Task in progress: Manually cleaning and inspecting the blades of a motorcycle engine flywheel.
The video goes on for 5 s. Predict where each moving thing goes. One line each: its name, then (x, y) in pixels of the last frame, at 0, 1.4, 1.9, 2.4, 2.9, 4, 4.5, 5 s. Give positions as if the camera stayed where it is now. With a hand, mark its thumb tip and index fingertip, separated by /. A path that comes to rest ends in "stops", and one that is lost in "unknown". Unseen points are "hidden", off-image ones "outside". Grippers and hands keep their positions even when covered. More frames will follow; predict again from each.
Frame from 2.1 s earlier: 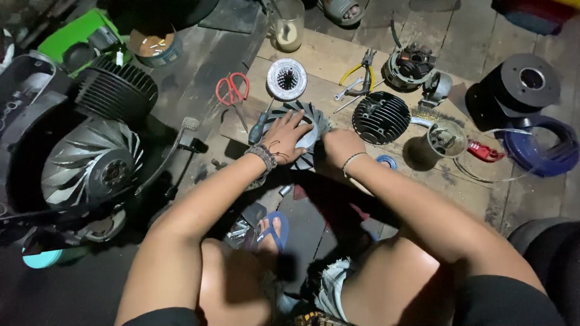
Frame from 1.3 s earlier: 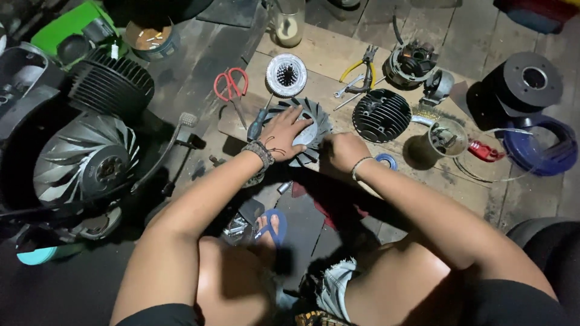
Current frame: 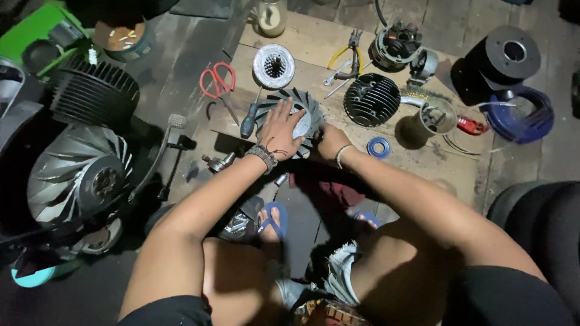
thin metal scraping tool: hidden (324, 145) (318, 147) (320, 143) hidden (322, 143) (325, 138) (329, 133)
right hand: (322, 141)/(317, 137) (328, 147)/(324, 144) (324, 151)/(320, 145) (323, 144)/(319, 140) (334, 144)/(325, 133) (324, 147)/(322, 141) (323, 135)/(324, 132) (341, 141)/(336, 131)

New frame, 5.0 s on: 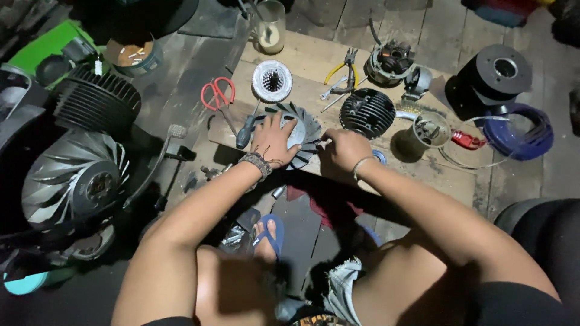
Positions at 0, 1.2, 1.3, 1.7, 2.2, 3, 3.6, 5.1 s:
thin metal scraping tool: (321, 141) (323, 137) (321, 139) (324, 155) (324, 146) (323, 142) (317, 147) hidden
left hand: (299, 146)/(294, 121) (296, 145)/(292, 120) (294, 145)/(293, 120) (286, 148)/(297, 124) stops
right hand: (333, 148)/(328, 138) (333, 138)/(327, 132) (334, 140)/(328, 134) (327, 155)/(315, 150) (316, 150)/(312, 149) (314, 147)/(308, 143) (322, 148)/(320, 146) (316, 166)/(305, 155)

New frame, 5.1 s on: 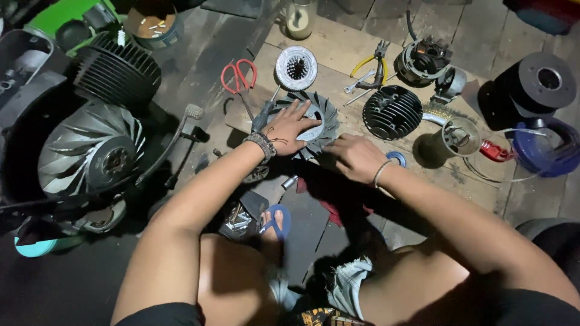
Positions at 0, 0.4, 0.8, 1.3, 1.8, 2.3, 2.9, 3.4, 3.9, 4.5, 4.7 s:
right hand: (336, 164)/(327, 151) (336, 166)/(324, 151) (331, 162)/(321, 151) (331, 167)/(320, 156) (329, 158)/(320, 149) (349, 151)/(338, 138) (332, 158)/(324, 148) (333, 161)/(331, 155) (325, 163)/(329, 161) (334, 167)/(326, 154) (333, 164)/(325, 152)

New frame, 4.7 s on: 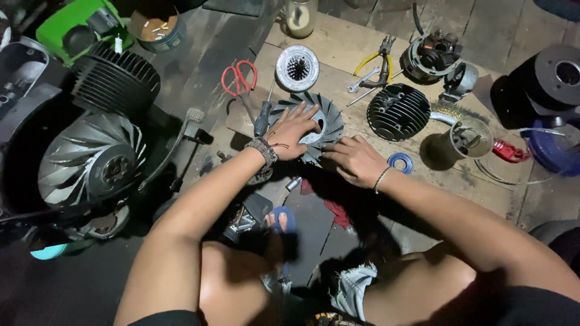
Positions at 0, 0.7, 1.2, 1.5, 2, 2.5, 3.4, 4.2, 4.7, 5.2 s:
thin metal scraping tool: hidden hidden (342, 168) (340, 166) (338, 168) (321, 163) (325, 172) (346, 160) (336, 163) (318, 164)
left hand: (303, 147)/(316, 133) (307, 146)/(320, 130) (303, 143)/(315, 133) (304, 142)/(315, 132) (304, 143)/(316, 133) (303, 142)/(315, 132) (299, 141)/(316, 134) (305, 143)/(321, 125) (301, 143)/(322, 125) (302, 140)/(320, 117)
right hand: (335, 168)/(326, 155) (332, 171)/(325, 155) (331, 164)/(328, 157) (332, 163)/(328, 158) (330, 162)/(325, 157) (322, 170)/(318, 160) (322, 170)/(314, 162) (336, 155)/(330, 148) (329, 161)/(319, 157) (316, 179)/(313, 163)

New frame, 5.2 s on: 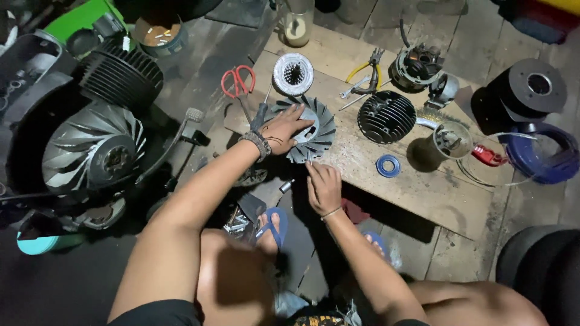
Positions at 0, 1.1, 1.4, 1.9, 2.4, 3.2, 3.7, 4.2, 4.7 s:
thin metal scraping tool: (310, 163) (307, 163) (313, 168) (329, 155) (327, 158) (322, 162) (308, 159) (325, 162) (330, 168)
right hand: (309, 177)/(305, 161) (307, 177)/(301, 164) (313, 167)/(304, 161) (321, 154)/(312, 150) (321, 159)/(313, 155) (319, 157)/(311, 155) (308, 172)/(303, 158) (316, 158)/(311, 157) (321, 160)/(315, 154)

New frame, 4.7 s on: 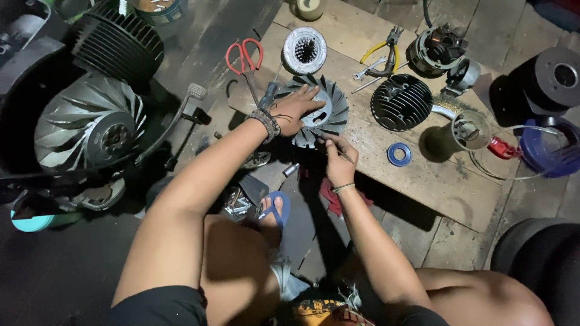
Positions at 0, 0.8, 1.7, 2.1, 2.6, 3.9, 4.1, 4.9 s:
thin metal scraping tool: (339, 151) (327, 159) (329, 154) (342, 134) (338, 136) (333, 140) (325, 151) (343, 143)
right hand: (330, 142)/(323, 136) (320, 151)/(320, 143) (322, 145)/(321, 141) (329, 132)/(330, 135) (334, 139)/(337, 143) (329, 137)/(332, 139) (324, 138)/(326, 144) (331, 138)/(329, 139)

